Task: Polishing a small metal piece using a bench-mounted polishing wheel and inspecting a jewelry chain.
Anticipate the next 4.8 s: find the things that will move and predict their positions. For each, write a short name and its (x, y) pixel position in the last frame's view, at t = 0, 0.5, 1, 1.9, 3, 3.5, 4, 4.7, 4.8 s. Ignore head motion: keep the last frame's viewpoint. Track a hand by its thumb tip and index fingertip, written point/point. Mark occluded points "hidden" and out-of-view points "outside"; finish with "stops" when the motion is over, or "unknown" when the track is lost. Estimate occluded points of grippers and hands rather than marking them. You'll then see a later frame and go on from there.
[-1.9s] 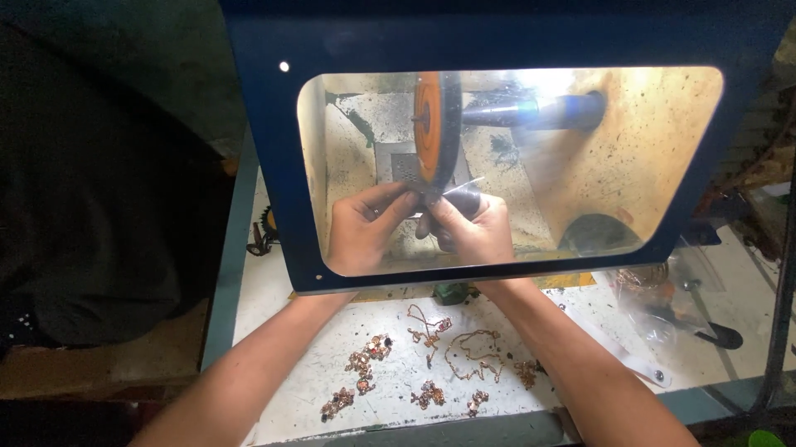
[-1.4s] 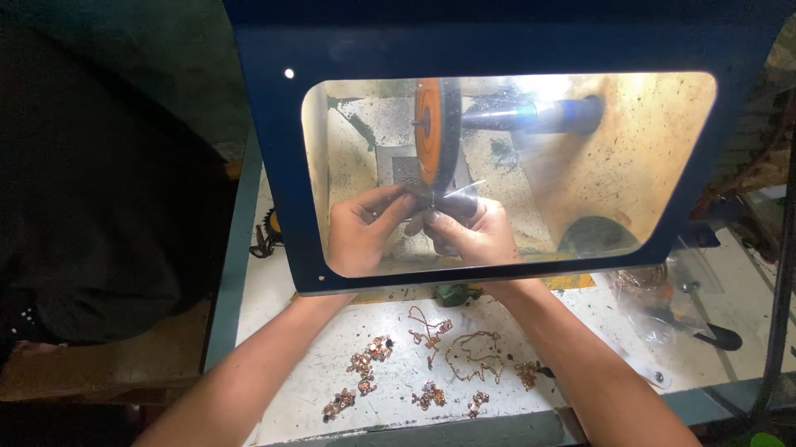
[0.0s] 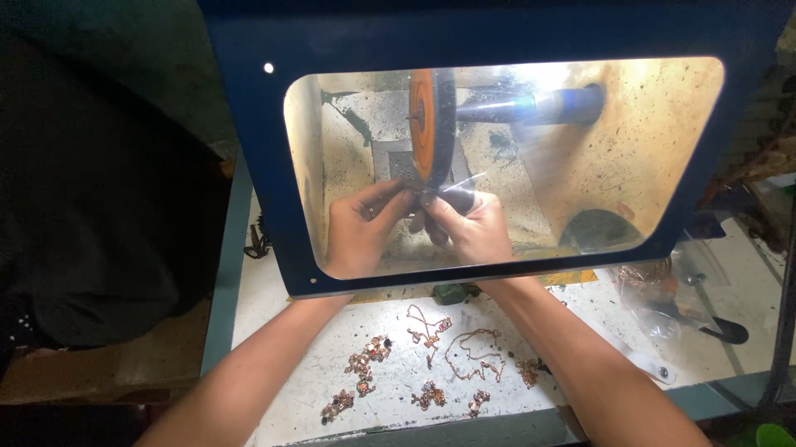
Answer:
left hand: (412, 191)/(409, 176) (412, 191)/(409, 176) (410, 193)/(405, 175) (423, 214)/(425, 214) (418, 196)/(421, 197) (416, 196)/(420, 194) (418, 202)/(424, 200) (413, 208)/(414, 209) (408, 203)/(405, 205)
right hand: (417, 194)/(422, 222) (418, 190)/(420, 218) (416, 193)/(415, 218) (422, 219)/(415, 232) (423, 190)/(438, 229) (421, 186)/(445, 221) (420, 196)/(430, 231) (406, 218)/(402, 211) (413, 217)/(410, 209)

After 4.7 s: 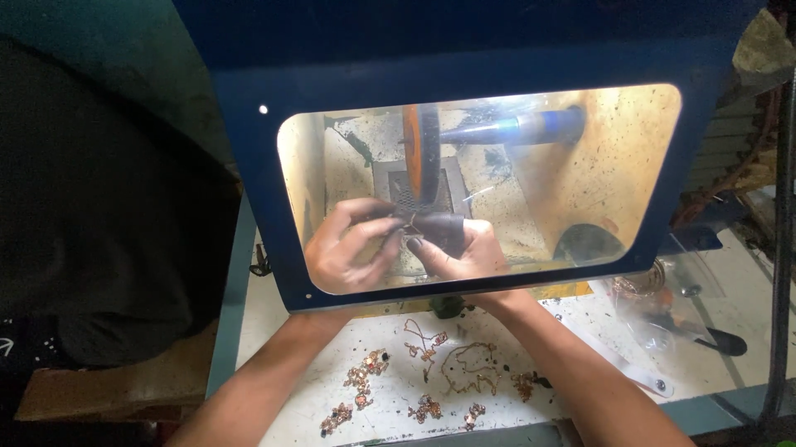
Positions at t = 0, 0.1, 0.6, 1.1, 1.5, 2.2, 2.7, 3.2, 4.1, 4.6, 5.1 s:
dark tapered mandrel: (437, 228) (441, 227) (444, 232) (438, 229) (441, 217) stops
thin gold chain with pendant: (412, 223) (412, 229) (407, 232) (419, 231) (424, 220) (424, 215) stops
left hand: (404, 225)/(404, 226) (398, 221)/(396, 223) (393, 216)/(390, 219) (410, 218)/(409, 208) (402, 205)/(420, 207) stops
right hand: (398, 235)/(395, 228) (405, 233)/(403, 226) (408, 249)/(404, 241) (417, 247)/(406, 237) (421, 223)/(417, 224) (413, 211)/(419, 240) (418, 207)/(421, 236) (410, 215)/(420, 240) (417, 209)/(417, 237) (407, 217)/(413, 236) (409, 210)/(416, 239)

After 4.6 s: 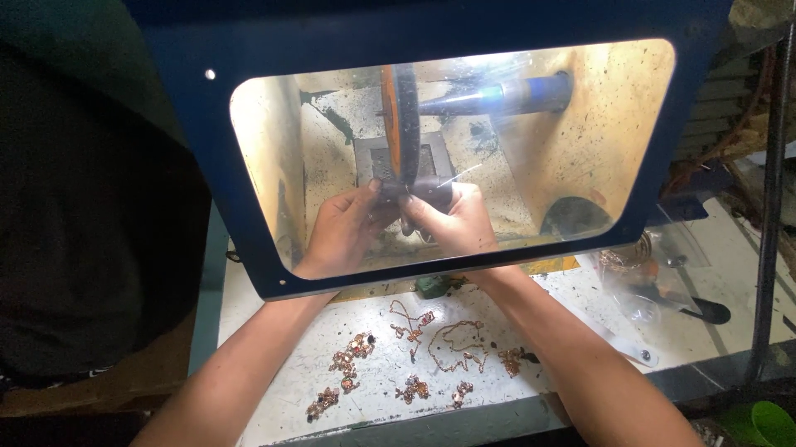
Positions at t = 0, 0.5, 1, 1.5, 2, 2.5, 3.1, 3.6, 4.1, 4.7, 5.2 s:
thin gold chain with pendant: (405, 190) (407, 190) (410, 190) (407, 190) (408, 190) (407, 190) (405, 191) (404, 193) (404, 192) (407, 190) (397, 208)
right hand: (389, 195)/(396, 216) (390, 188)/(399, 219) (395, 187)/(399, 217) (396, 193)/(398, 215) (397, 191)/(403, 219) (395, 192)/(402, 224) (396, 191)/(397, 217) (395, 199)/(383, 199) (401, 200)/(388, 191) (398, 189)/(393, 206) (402, 217)/(392, 221)

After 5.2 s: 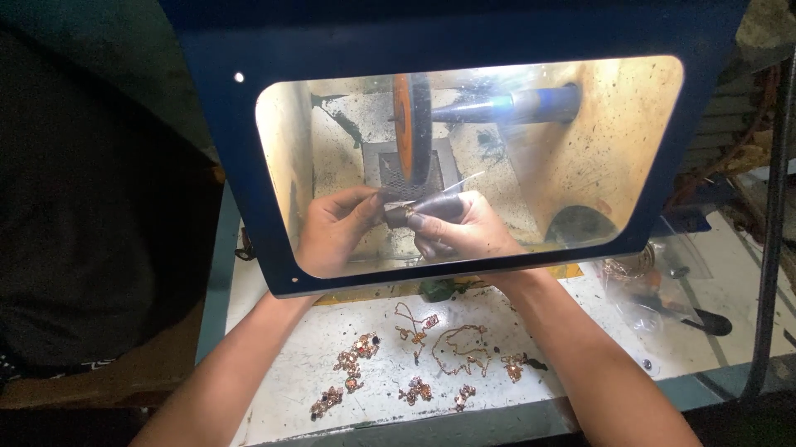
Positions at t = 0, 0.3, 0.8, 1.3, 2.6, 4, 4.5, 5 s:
thin gold chain with pendant: (405, 211) (401, 221) (396, 215) (400, 207) (396, 206) (396, 200) (410, 193) (402, 190)
left hand: (381, 194)/(394, 192) (385, 196)/(391, 198) (378, 187)/(380, 186) (382, 180)/(377, 172) (394, 191)/(388, 177) (385, 180)/(377, 169) (405, 198)/(404, 182) (400, 196)/(399, 182)
right hand: (410, 220)/(400, 224) (408, 237)/(394, 227) (398, 238)/(390, 225) (413, 232)/(406, 225) (382, 220)/(384, 213) (383, 205)/(385, 204) (407, 191)/(412, 212) (398, 187)/(420, 216)

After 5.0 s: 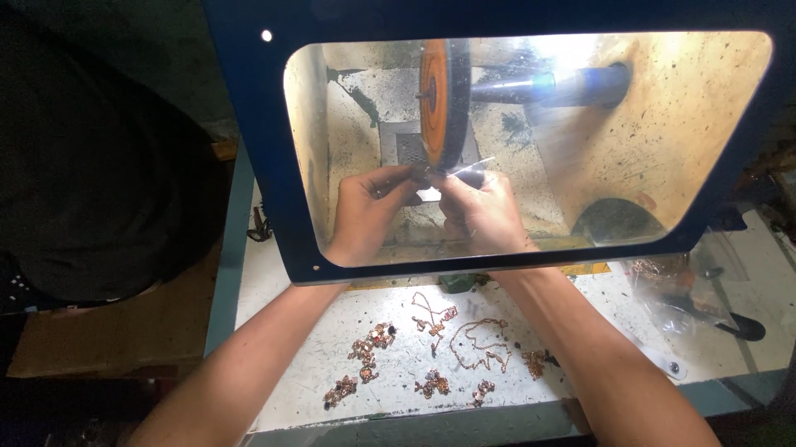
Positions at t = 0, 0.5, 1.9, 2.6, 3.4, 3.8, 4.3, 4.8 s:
dark tapered mandrel: (459, 179) (458, 184) (458, 184) (449, 199) (447, 204) (463, 185) (455, 189) (459, 196)
thin gold chain with pendant: (428, 174) (425, 178) (430, 179) (422, 187) (422, 190) (439, 179) (430, 178) (427, 198)
left hand: (425, 181)/(423, 165) (420, 184)/(420, 165) (423, 180)/(427, 165) (402, 166)/(404, 157) (404, 168)/(405, 158) (428, 192)/(432, 173) (406, 181)/(413, 164) (426, 212)/(422, 183)
right hand: (424, 170)/(448, 203) (421, 181)/(440, 210) (423, 180)/(418, 185) (410, 200)/(413, 210) (401, 209)/(400, 197) (430, 182)/(429, 196) (415, 185)/(423, 211) (422, 199)/(421, 198)

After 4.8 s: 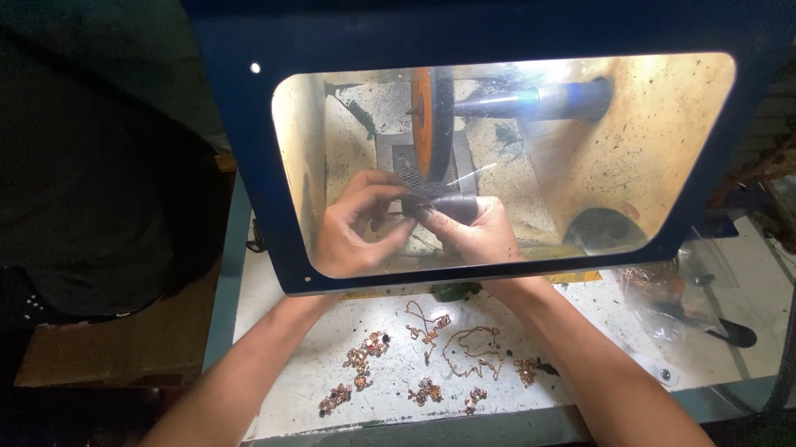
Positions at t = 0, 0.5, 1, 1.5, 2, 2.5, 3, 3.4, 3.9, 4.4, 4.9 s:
dark tapered mandrel: (448, 207) (448, 213) (472, 213) (468, 224) (455, 210) (453, 194) stops
thin gold chain with pendant: (417, 210) (420, 215) (422, 253) (433, 255) (428, 208) (427, 191) stops
left hand: (416, 223)/(411, 196) (417, 226)/(416, 216) (414, 279)/(413, 268) (412, 278)/(423, 277) (402, 193)/(406, 181) (425, 203)/(419, 177) (431, 200)/(427, 173) stops
right hand: (412, 211)/(411, 210) (413, 219)/(408, 214) (445, 224)/(439, 219) (438, 251)/(439, 245) (435, 226)/(423, 218) (425, 195)/(421, 206) (422, 192)/(420, 206) (419, 193)/(417, 204) (421, 194)/(419, 210) (421, 192)/(417, 206) (423, 194)/(417, 202)

